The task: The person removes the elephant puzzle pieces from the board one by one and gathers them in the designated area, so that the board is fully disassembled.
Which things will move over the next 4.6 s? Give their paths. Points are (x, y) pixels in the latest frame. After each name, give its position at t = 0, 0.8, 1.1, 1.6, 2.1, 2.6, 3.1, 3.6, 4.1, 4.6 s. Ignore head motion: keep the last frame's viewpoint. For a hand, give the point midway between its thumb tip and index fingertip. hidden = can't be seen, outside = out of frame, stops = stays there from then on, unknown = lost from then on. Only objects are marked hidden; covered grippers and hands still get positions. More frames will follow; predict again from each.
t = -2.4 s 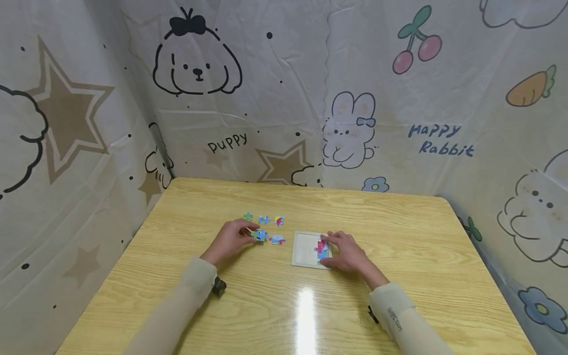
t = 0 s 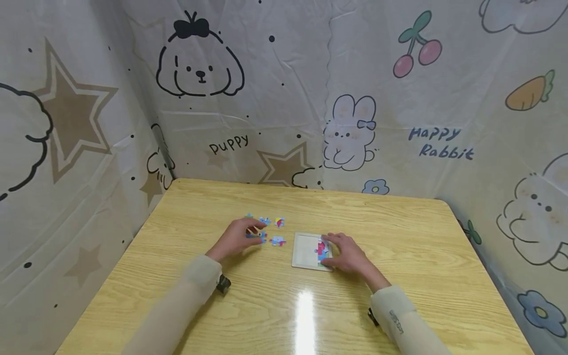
left hand: (264, 232) (312, 239) (317, 239) stops

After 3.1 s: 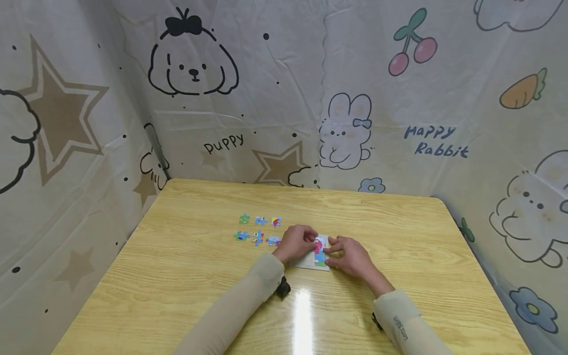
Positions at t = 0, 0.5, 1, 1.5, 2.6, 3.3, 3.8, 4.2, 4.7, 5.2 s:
pale blue and pink corner puzzle piece: (320, 242) (319, 243) (318, 244) (318, 243) (307, 240) (282, 251) (273, 257) stops
left hand: (316, 239) (316, 239) (316, 240) (316, 240) (306, 237) (280, 248) (272, 254) (271, 255) (270, 256) (289, 253)

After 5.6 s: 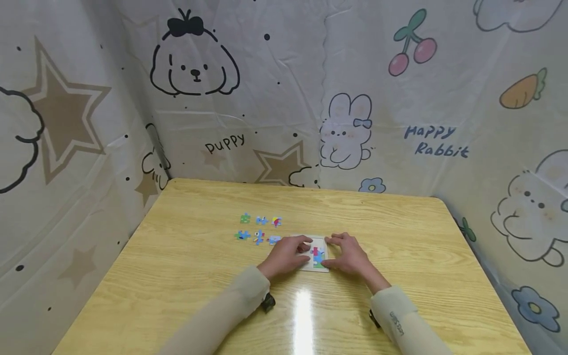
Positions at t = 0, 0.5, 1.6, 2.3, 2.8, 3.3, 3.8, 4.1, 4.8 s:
red and blue edge puzzle piece: (317, 251) (317, 252) (317, 252) (313, 252) (299, 247) (279, 249) (263, 250) (256, 250) (252, 252)
left hand: (310, 248) (314, 249) (316, 251) (313, 249) (298, 245) (279, 248) (263, 249) (256, 248) (253, 249)

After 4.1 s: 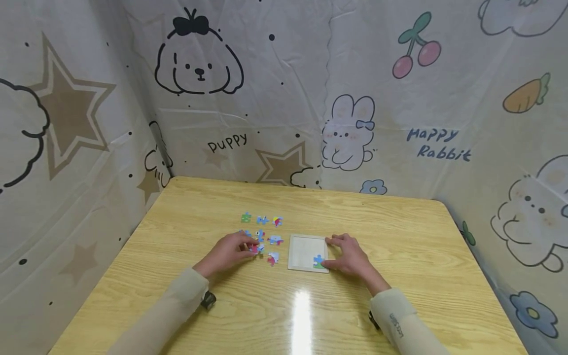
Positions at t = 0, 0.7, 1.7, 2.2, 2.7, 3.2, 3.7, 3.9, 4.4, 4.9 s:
blue and green corner puzzle piece: (319, 261) (319, 261) (319, 261) (319, 261) (319, 261) (319, 262) (321, 262) (320, 262) (315, 261) (294, 257)
left hand: (257, 248) (254, 249) (253, 251) (267, 249) (312, 260) (319, 260) (320, 260) (319, 259) (314, 257) (293, 254)

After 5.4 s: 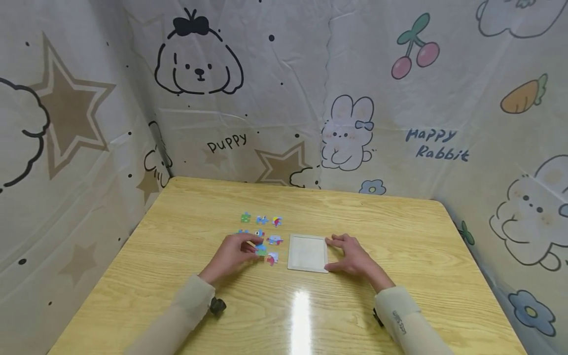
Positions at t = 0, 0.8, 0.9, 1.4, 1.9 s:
blue and green corner puzzle piece: (262, 250) (238, 247) (238, 248) stops
left hand: (261, 247) (238, 244) stops

